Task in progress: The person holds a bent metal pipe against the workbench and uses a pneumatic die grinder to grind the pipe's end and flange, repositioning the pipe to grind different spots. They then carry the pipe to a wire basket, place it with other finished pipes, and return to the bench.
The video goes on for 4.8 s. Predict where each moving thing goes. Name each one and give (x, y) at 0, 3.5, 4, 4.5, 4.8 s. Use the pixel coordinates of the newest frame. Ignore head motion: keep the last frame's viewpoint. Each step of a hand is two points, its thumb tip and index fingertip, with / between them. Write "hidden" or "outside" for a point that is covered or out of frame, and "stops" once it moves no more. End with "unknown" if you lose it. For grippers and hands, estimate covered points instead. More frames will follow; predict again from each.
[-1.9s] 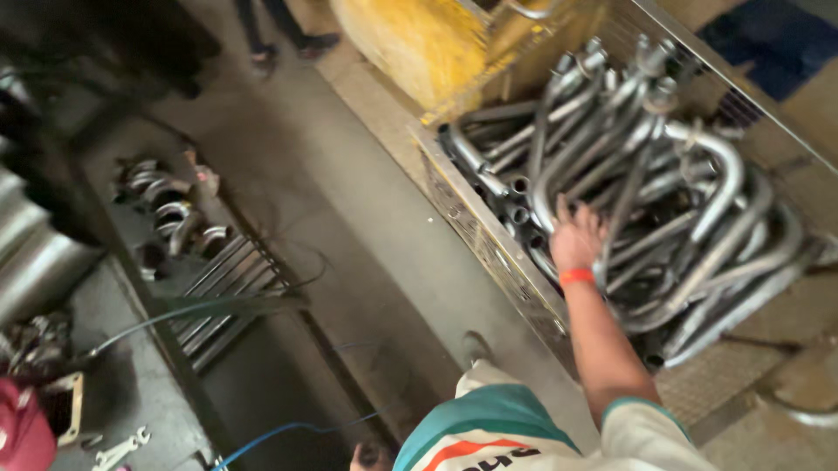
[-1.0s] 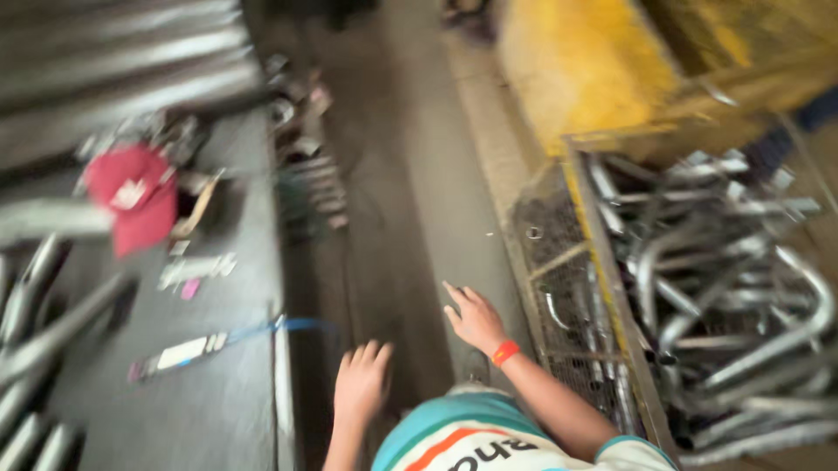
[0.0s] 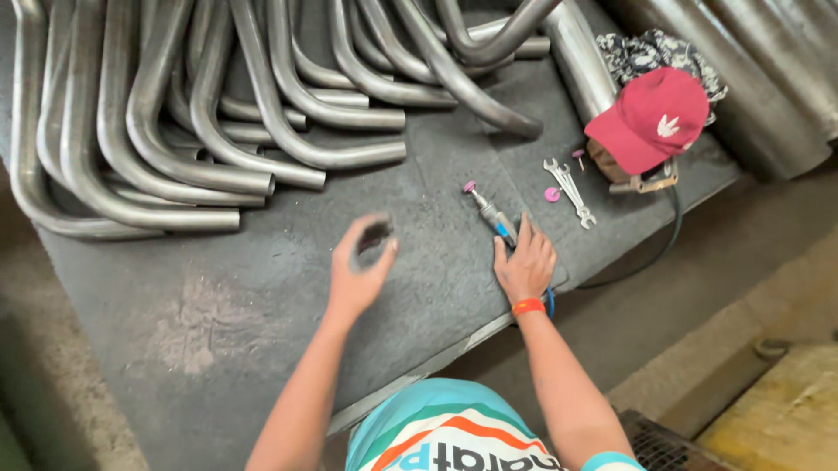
pneumatic die grinder: (498, 222) (560, 426) (558, 419) (536, 403) (519, 393)
bent steel pipe: (426, 46) hidden (306, 204) (315, 207) (317, 204)
metal flange ring: (373, 241) hidden (468, 279) (479, 292) (478, 289)
right hand: (498, 238)/(526, 213) (542, 428)/(539, 408) (537, 420)/(557, 397) (517, 405)/(543, 375) (506, 395)/(526, 364)

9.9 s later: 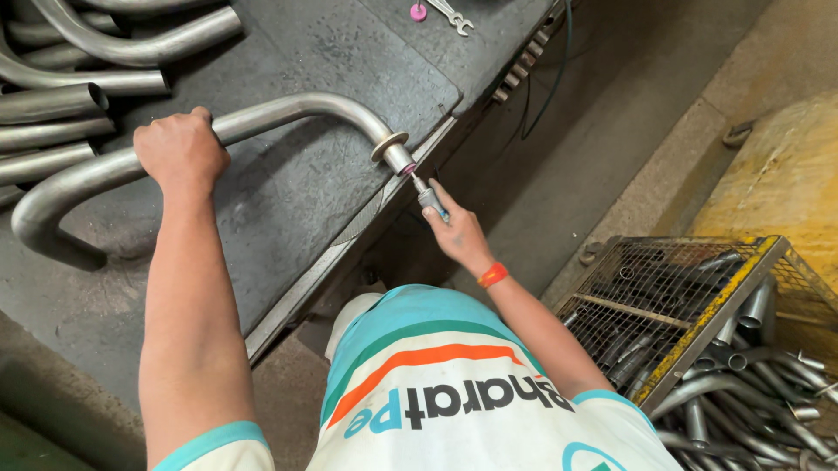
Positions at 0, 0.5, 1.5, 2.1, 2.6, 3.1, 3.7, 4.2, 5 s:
pneumatic die grinder: (431, 201) (429, 206) (435, 195) (425, 204) (417, 211) (437, 194) (440, 194) (430, 202) (411, 183)
right hand: (425, 213)/(432, 183) (426, 213)/(432, 182) (431, 205)/(438, 173) (423, 214)/(428, 180) (417, 220)/(419, 187) (432, 203)/(437, 176) (436, 207)/(441, 177) (426, 210)/(433, 186) (404, 188)/(412, 188)

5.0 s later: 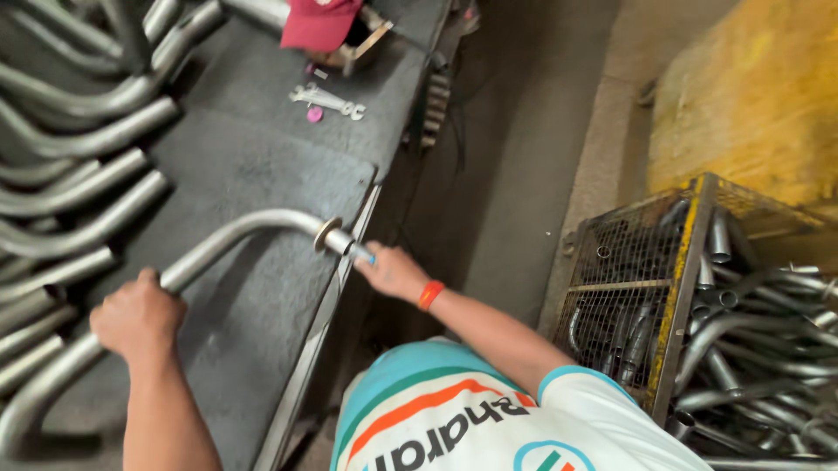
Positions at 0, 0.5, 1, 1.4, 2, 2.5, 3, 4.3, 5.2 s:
left hand: (159, 298)/(154, 296) (158, 297)/(151, 295) (160, 300)/(148, 290) (164, 293)/(147, 274) (160, 293)/(147, 278) (162, 294)/(148, 276) (165, 299)/(147, 285) (159, 297)/(150, 289) (156, 298)/(150, 292)

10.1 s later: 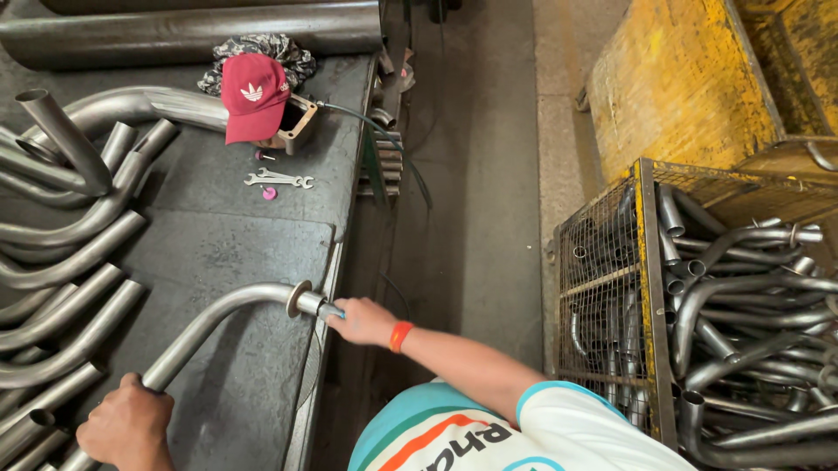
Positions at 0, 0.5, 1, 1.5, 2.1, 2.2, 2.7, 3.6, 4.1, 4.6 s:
pneumatic die grinder: (333, 311) (336, 309) (342, 308) (340, 306) (342, 307) (340, 306) (342, 304) (363, 314) (407, 309) (403, 296)
bent steel pipe: (160, 374) (163, 376) (164, 373) (166, 372) (166, 373) (167, 373) (167, 372) (167, 371) (145, 382) (30, 427)
metal flange ring: (299, 298) (305, 296) (308, 293) (309, 293) (310, 293) (311, 293) (310, 292) (310, 293) (291, 280) hidden
left hand: (146, 397)/(139, 398) (147, 396)/(145, 396) (149, 396)/(147, 389) (150, 396)/(150, 388) (154, 399)/(151, 388) (152, 399)/(151, 388) (151, 395)/(151, 385) (152, 394)/(150, 386) (131, 407)/(123, 403) (19, 411)/outside
right hand: (328, 318)/(335, 316) (336, 314)/(340, 310) (337, 314)/(340, 302) (338, 314)/(346, 301) (336, 311)/(339, 301) (336, 311)/(339, 303) (338, 310)/(342, 300) (360, 316)/(360, 316) (396, 326)/(406, 317) (389, 313)/(396, 288)

